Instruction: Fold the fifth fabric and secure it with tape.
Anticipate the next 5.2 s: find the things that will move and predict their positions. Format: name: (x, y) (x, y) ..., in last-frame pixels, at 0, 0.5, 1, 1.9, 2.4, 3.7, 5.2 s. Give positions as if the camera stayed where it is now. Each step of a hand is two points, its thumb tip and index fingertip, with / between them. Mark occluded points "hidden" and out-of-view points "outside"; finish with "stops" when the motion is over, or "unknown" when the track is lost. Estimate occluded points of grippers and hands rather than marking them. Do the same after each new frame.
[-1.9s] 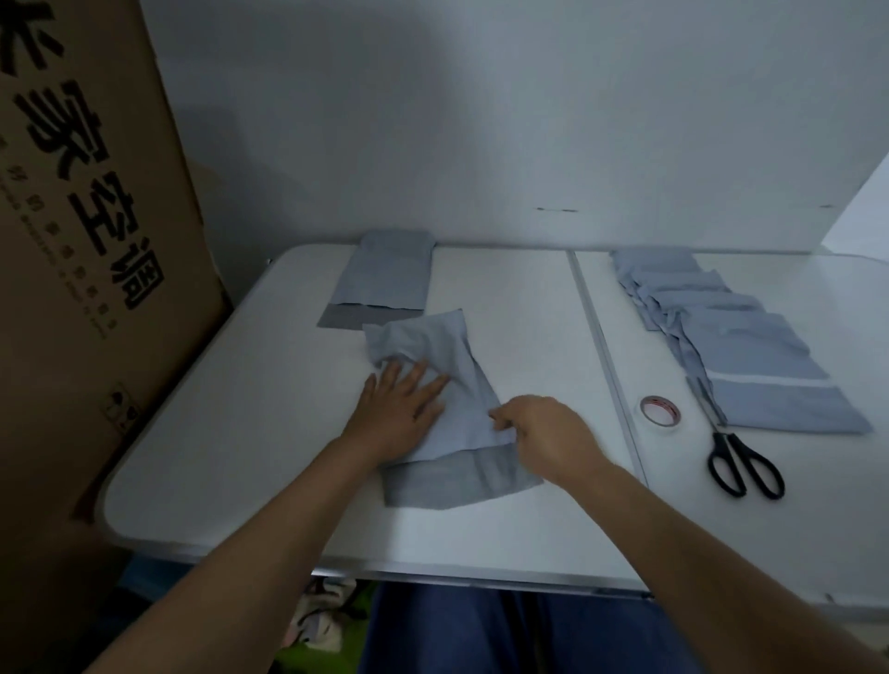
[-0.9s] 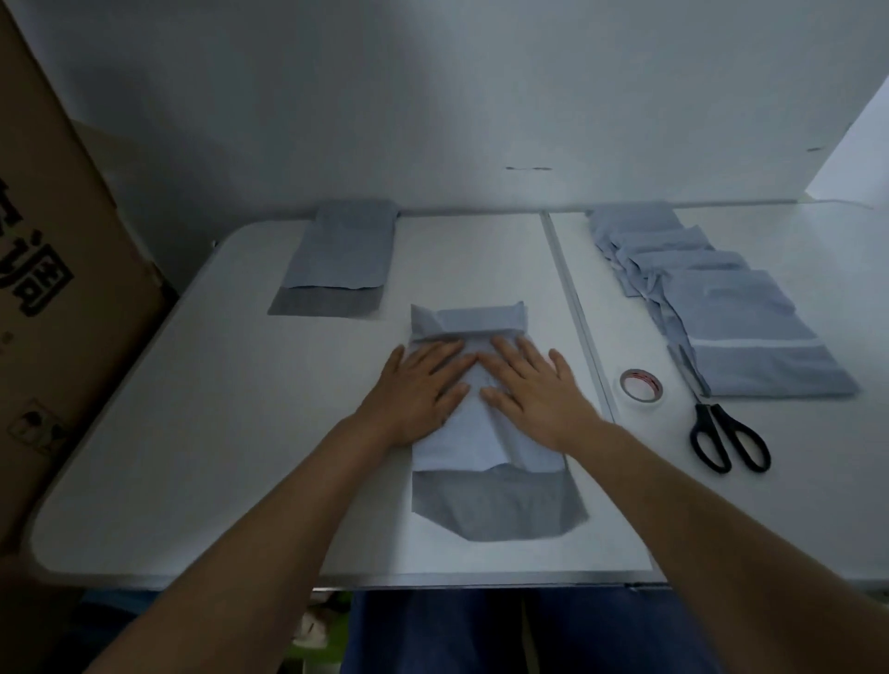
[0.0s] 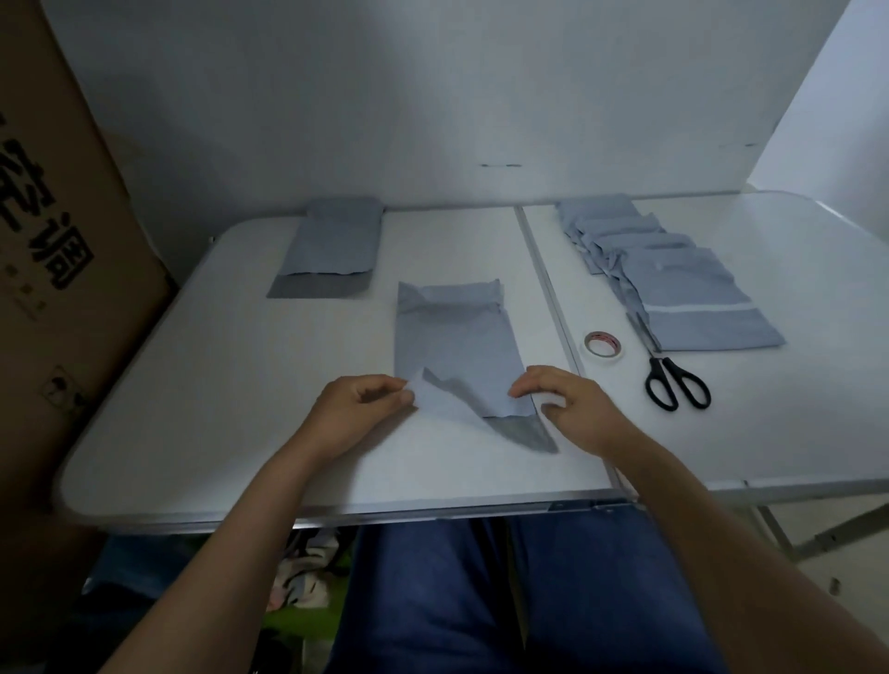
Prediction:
gray-blue fabric pouch: (461, 361) (455, 341) (457, 349) stops
left hand: (410, 396)/(412, 396) (401, 369)/(398, 368) (408, 380)/(396, 361) (392, 410)/(414, 399) (394, 404)/(404, 378) (393, 399)/(403, 367) (394, 386)/(401, 347)
right hand: (556, 410)/(516, 398) (515, 362)/(518, 371) (513, 371)/(522, 343) (509, 375)/(516, 350) (520, 381)/(510, 362) (470, 454)/(496, 392) (432, 419)/(437, 368)

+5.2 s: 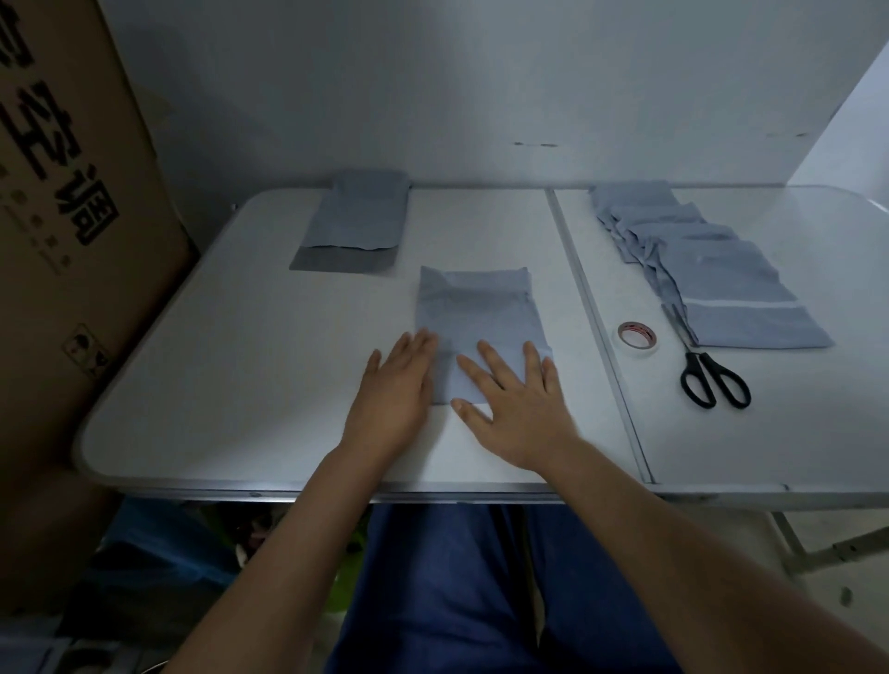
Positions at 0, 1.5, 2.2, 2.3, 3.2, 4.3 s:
small white tape roll: (636, 336) (635, 336) (533, 288) (522, 288) (489, 305) (498, 325)
left hand: (419, 365)/(428, 325) (533, 327)/(560, 276) (496, 288)/(514, 285) (489, 284)/(502, 281) (451, 302)/(455, 309) (440, 384)/(433, 358)
right hand: (458, 401)/(464, 350) (629, 352)/(631, 341) (545, 298)/(538, 298) (531, 293)/(526, 296) (476, 294)/(477, 294) (506, 309)/(493, 316)

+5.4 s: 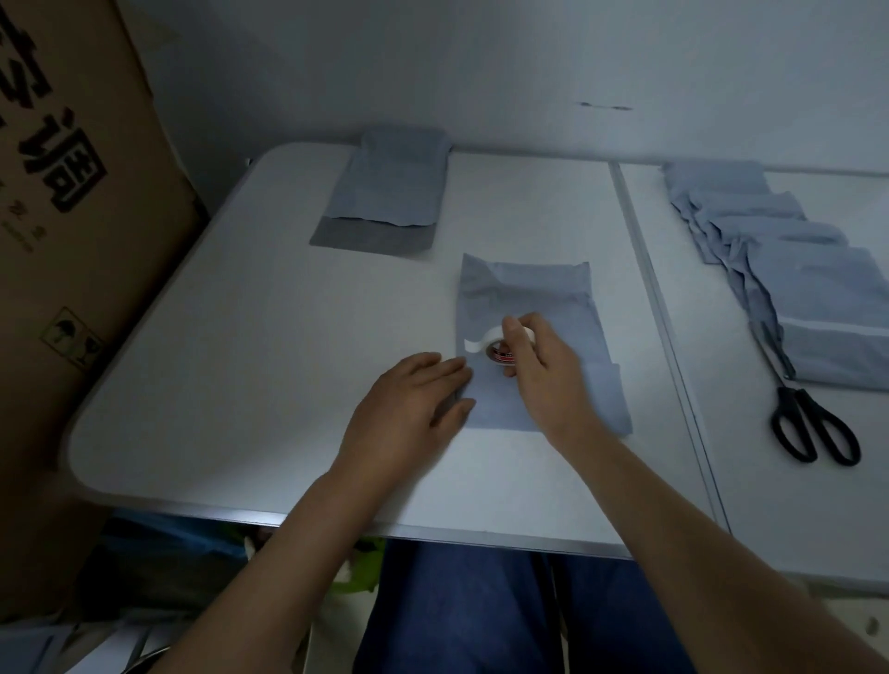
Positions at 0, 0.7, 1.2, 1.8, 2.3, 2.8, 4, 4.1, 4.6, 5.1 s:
small white tape roll: (506, 347) (505, 344) (518, 335) (506, 346) (507, 346) (506, 345) (544, 318) (545, 317) (526, 339) (523, 347)
left hand: (467, 402)/(464, 370) (463, 371)/(466, 362) (464, 372)/(464, 352) (461, 371)/(457, 346) (460, 363)/(459, 353) (460, 354)/(463, 350) (467, 311)/(471, 325) (466, 319)/(470, 333) (463, 342)/(461, 356) (455, 346)/(451, 357)
right hand: (508, 320)/(506, 344) (512, 315)/(505, 339) (528, 304)/(514, 322) (507, 317)/(504, 339) (508, 320)/(505, 338) (504, 317)/(503, 338) (512, 306)/(533, 308) (515, 304)/(530, 308) (508, 319)/(518, 329) (499, 333)/(515, 328)

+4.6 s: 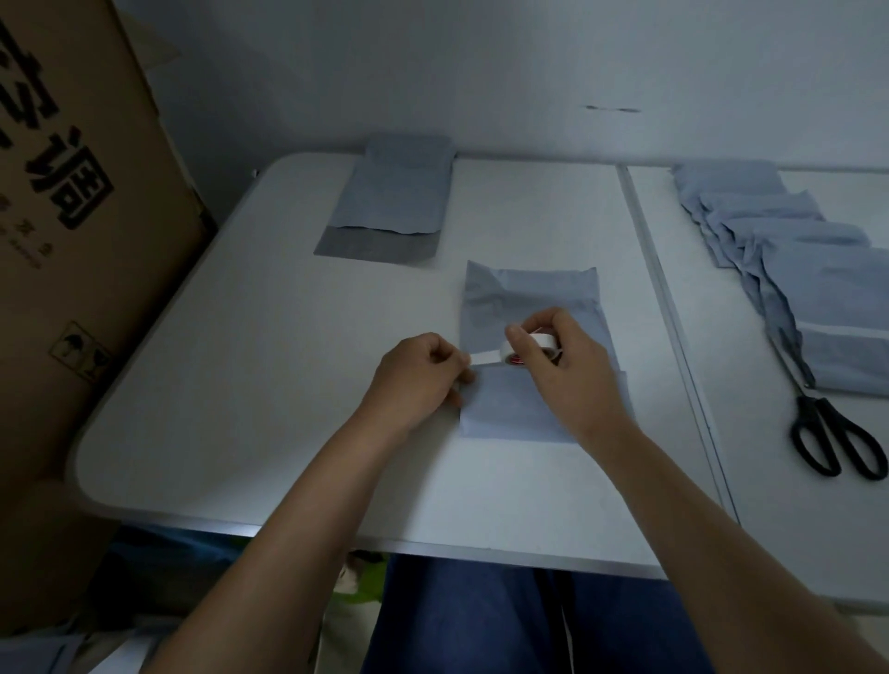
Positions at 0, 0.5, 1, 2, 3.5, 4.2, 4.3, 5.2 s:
small white tape roll: (531, 349) (528, 357) (528, 358) (516, 358) (507, 352) (509, 353) (508, 351) (512, 363)
left hand: (467, 352)/(465, 366) (459, 356)/(455, 367) (459, 350)/(461, 363) (455, 360)/(446, 371) (454, 368)/(468, 362) (451, 384)/(463, 379) (442, 373)/(452, 370) (467, 398)/(472, 392)
right hand: (512, 328)/(523, 338) (504, 343)/(519, 337) (505, 345)/(520, 337) (478, 354)/(499, 335) (473, 351)/(493, 333) (476, 349)/(494, 336) (474, 349)/(492, 335) (493, 333)/(525, 357)

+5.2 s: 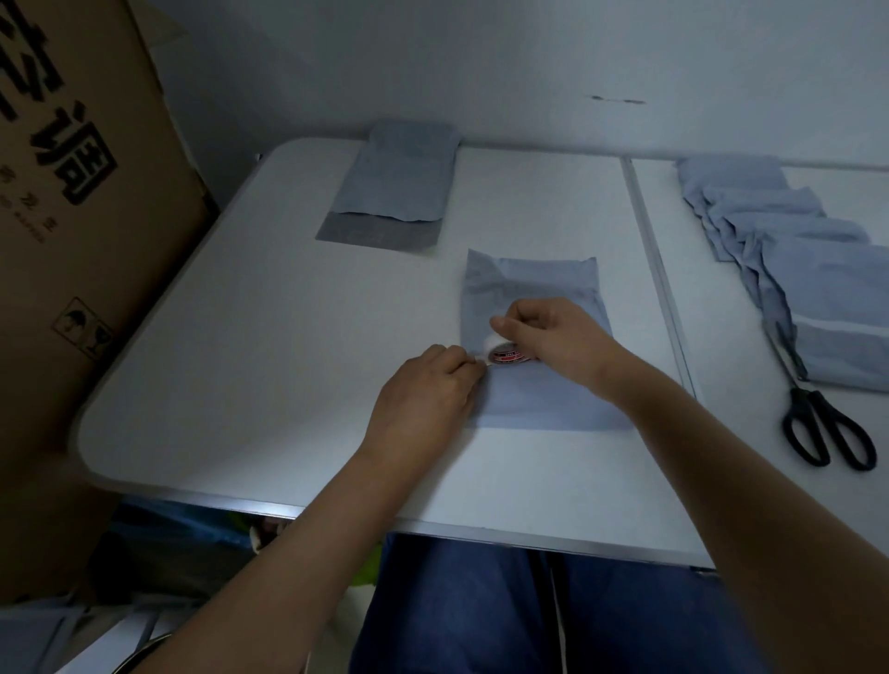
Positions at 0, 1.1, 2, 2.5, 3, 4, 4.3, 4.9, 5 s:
small white tape roll: (510, 349) (539, 342) (550, 350) (549, 351) (550, 345) (562, 350) (572, 351) stops
left hand: (465, 382)/(469, 377) (468, 383)/(472, 375) (466, 391)/(478, 369) (463, 395)/(493, 356) (480, 387)/(489, 374) (485, 395)/(496, 366) (481, 398)/(496, 366) (485, 409)/(517, 368) (487, 410)/(519, 367)
right hand: (492, 319)/(522, 343) (506, 316)/(544, 330) (519, 332)/(550, 342) (518, 335)/(549, 348) (514, 334)/(531, 352) (540, 324)/(572, 351) (548, 331)/(584, 353) (549, 319)/(578, 353) (560, 320)/(582, 355)

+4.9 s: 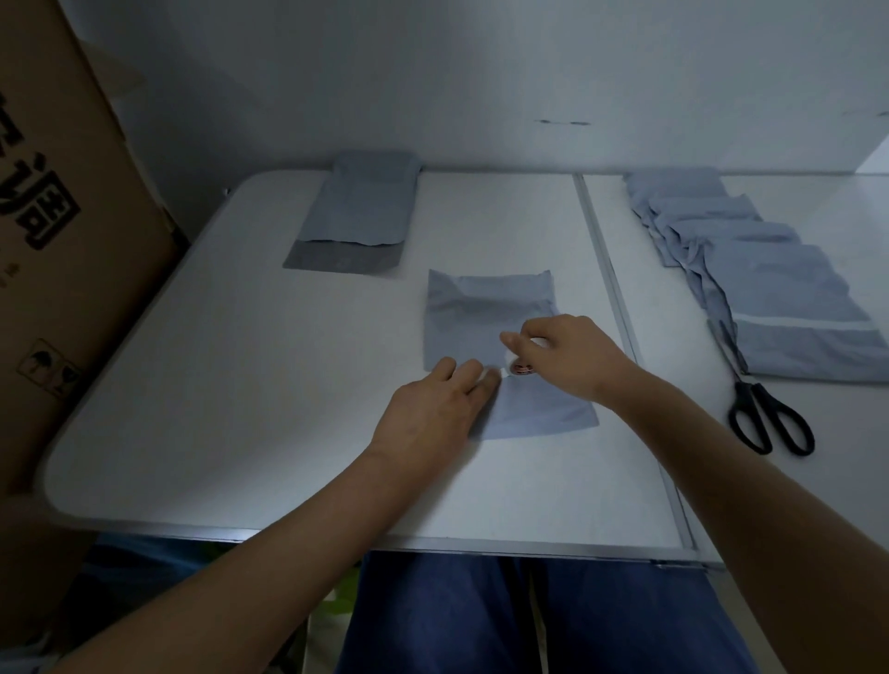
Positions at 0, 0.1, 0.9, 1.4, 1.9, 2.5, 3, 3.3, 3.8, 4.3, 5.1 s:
small white tape roll: (526, 359) (526, 359) (529, 360) (552, 358) (568, 355) (565, 357) (569, 356) (578, 352) (578, 352) (574, 357) (594, 355)
left hand: (450, 422)/(478, 380) (452, 423)/(480, 379) (479, 409)/(483, 394) (481, 404)/(484, 385) (478, 414)/(486, 386) (482, 396)/(496, 376) (483, 417)/(495, 385) (470, 421)/(494, 384) (498, 397)/(528, 354) (512, 384)/(522, 373) (511, 401)/(518, 380)
right hand: (504, 331)/(532, 361) (514, 331)/(537, 363) (504, 345)/(526, 350) (520, 349)/(543, 352) (535, 359)/(561, 355) (546, 346)/(558, 358) (549, 347)/(564, 355) (554, 348)/(571, 354) (548, 353)/(567, 353) (563, 337)/(563, 348) (568, 351)/(584, 352)

